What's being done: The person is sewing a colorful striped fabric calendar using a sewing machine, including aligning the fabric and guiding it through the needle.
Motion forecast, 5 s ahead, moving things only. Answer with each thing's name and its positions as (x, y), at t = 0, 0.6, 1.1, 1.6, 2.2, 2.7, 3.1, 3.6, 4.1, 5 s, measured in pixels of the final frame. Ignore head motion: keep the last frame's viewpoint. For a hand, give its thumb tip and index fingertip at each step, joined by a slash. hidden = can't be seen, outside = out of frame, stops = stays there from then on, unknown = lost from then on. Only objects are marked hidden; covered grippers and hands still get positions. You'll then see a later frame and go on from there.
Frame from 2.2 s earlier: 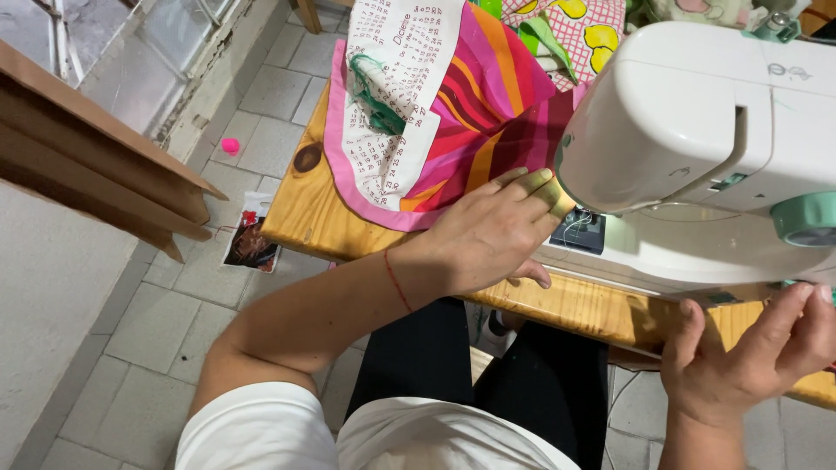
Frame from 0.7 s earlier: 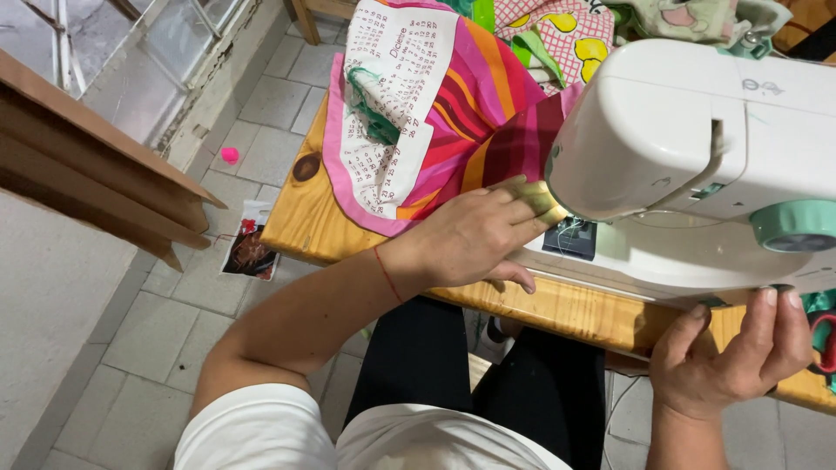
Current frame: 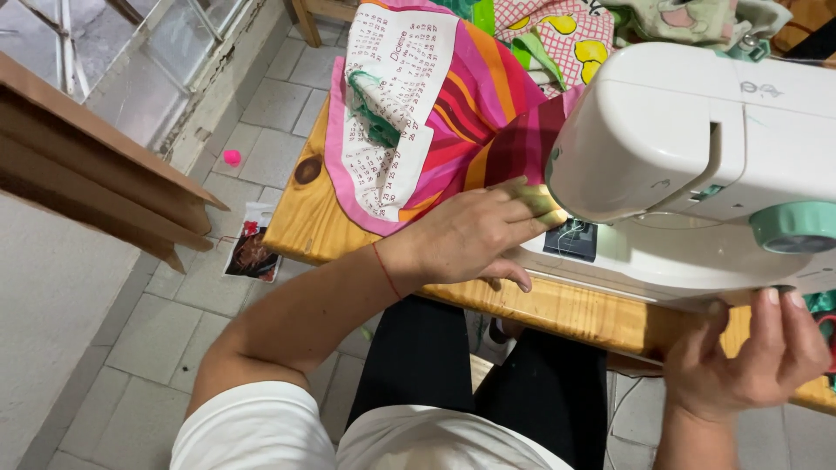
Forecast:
striped fabric calendar with pink trim: (451, 117) (446, 118) (443, 112) (445, 112) (442, 112) (418, 122) (396, 113) (394, 115) (427, 119) (435, 117)
left hand: (528, 293)/(562, 216) (540, 246)/(536, 234) (583, 173)/(583, 179) (555, 159)/(590, 148) (549, 150)/(552, 152) (496, 131)/(483, 126) (476, 173)/(473, 176) (571, 117)/(565, 121) (567, 139)/(563, 136) (497, 151)/(509, 141)
right hand: (734, 309)/(768, 291) (692, 294)/(691, 288) (660, 179)/(656, 187) (667, 215)/(671, 207) (625, 239)/(634, 234) (570, 251)/(569, 239) (486, 192)/(508, 163) (573, 211)/(566, 217) (552, 211)/(550, 222) (476, 175)/(486, 189)

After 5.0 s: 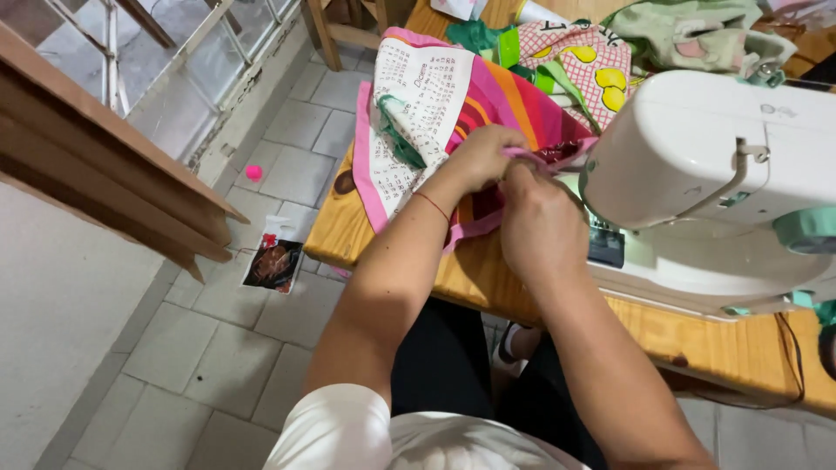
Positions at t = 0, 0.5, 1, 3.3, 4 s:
striped fabric calendar with pink trim: (468, 128) (441, 134) (443, 175) (475, 318) (451, 336)
red and black handled scissors: (828, 349) hidden hidden hidden (576, 371)
left hand: (522, 161)/(534, 151) (464, 72)/(461, 66) (532, 83)/(511, 88) (551, 240)/(561, 239) (540, 266)/(537, 275)
right hand: (509, 179)/(518, 193) (522, 158)/(513, 123) (450, 215)/(472, 213) unknown

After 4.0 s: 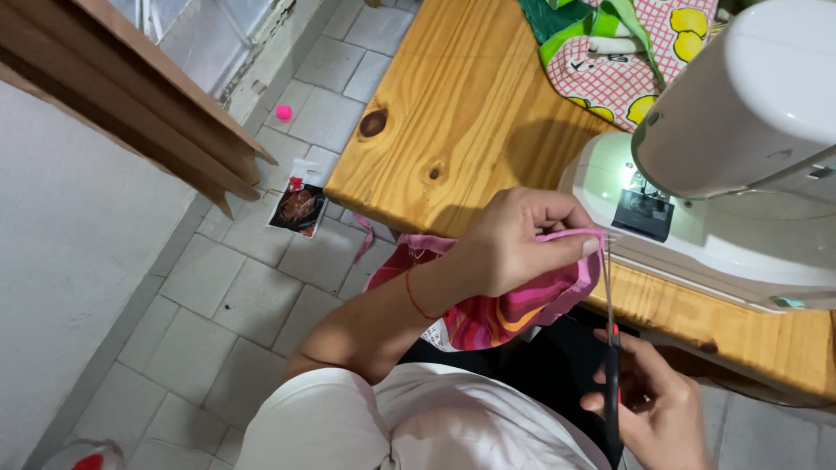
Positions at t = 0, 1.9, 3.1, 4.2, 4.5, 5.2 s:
striped fabric calendar with pink trim: (490, 307) (480, 268) (514, 293) (521, 281) stops
left hand: (599, 244)/(593, 253) (554, 170)/(568, 180) (618, 197)/(629, 201) (612, 254)/(651, 199) (610, 261)/(649, 198) (616, 254)/(645, 197)
right hand: (579, 397)/(602, 337) (794, 383)/(785, 334) (531, 340)/(529, 339) (752, 147)/(785, 113) (746, 157)/(770, 130) (735, 178)/(741, 167)

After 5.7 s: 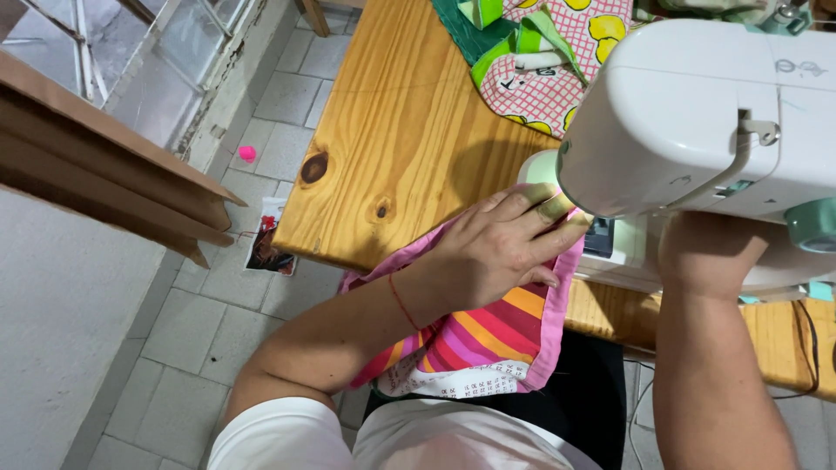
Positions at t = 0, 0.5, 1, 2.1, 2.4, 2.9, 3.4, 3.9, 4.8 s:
striped fabric calendar with pink trim: (470, 321) (469, 321) (471, 322) (472, 318) (472, 317) (471, 316) (465, 314) (470, 296) (428, 283)
left hand: (557, 284)/(582, 220) (552, 293)/(579, 218) (553, 294)/(578, 219) (526, 287)/(579, 219) (545, 292)/(569, 214) (530, 284)/(574, 217) (531, 277)/(568, 220) (459, 243)/(464, 221) (547, 283)/(570, 236)
right hand: (669, 195)/(667, 191) (668, 212)/(662, 215) (577, 256)/(568, 249) (584, 249)/(571, 248) (592, 251)/(578, 245) (583, 261)/(572, 257) (588, 252)/(571, 250) (568, 289)/(554, 278) (592, 255)/(591, 241)

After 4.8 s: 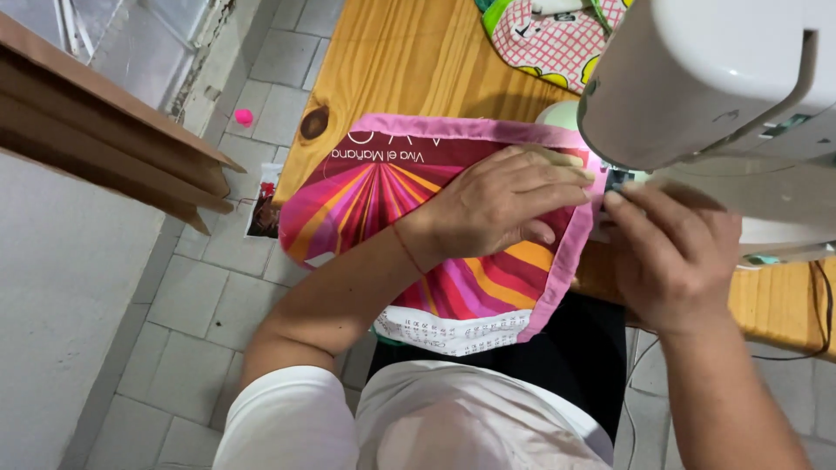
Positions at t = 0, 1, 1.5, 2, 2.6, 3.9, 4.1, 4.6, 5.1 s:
striped fabric calendar with pink trim: (438, 242) (450, 239) (448, 236) (447, 235) (447, 235) (448, 231) (449, 231) (450, 225) (451, 222)
left hand: (563, 242)/(590, 192) (545, 240)/(593, 186) (540, 244)/(597, 184) (535, 246)/(601, 187) (546, 244)/(593, 188) (550, 237)/(599, 179) (543, 247)/(604, 176) (541, 240)/(599, 175) (536, 246)/(603, 176)
right hand: (613, 212)/(613, 198) (585, 252)/(570, 234) (595, 236)/(573, 225) (590, 239)/(572, 229) (592, 226)/(572, 226) stops

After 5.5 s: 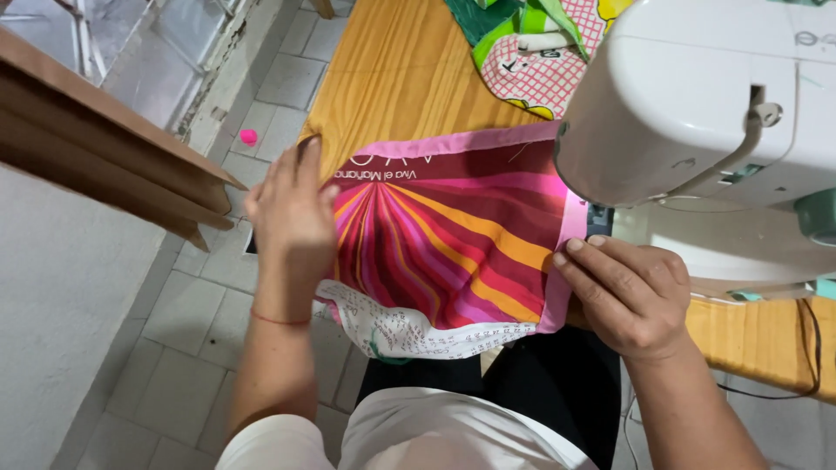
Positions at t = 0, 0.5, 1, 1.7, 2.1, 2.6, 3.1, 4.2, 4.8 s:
striped fabric calendar with pink trim: (438, 242) (435, 245) (416, 236) (415, 197) (414, 190) (414, 190) (413, 193) (421, 203) (410, 224)
left hand: (326, 186)/(313, 140) (307, 209)/(312, 207) (281, 185)/(291, 188) (559, 235)/(556, 213) (532, 275)/(571, 214) (531, 268)/(579, 209) (531, 258)/(581, 216) (514, 358)/(514, 354) (500, 381)/(516, 365)
right hand: (569, 256)/(556, 259) (557, 280)/(554, 272) (561, 269)/(554, 272) (563, 279)/(550, 273) (563, 283)/(551, 269) (564, 279)/(551, 267) (569, 274)/(549, 265) (518, 347)/(518, 329) (569, 259)/(555, 243)

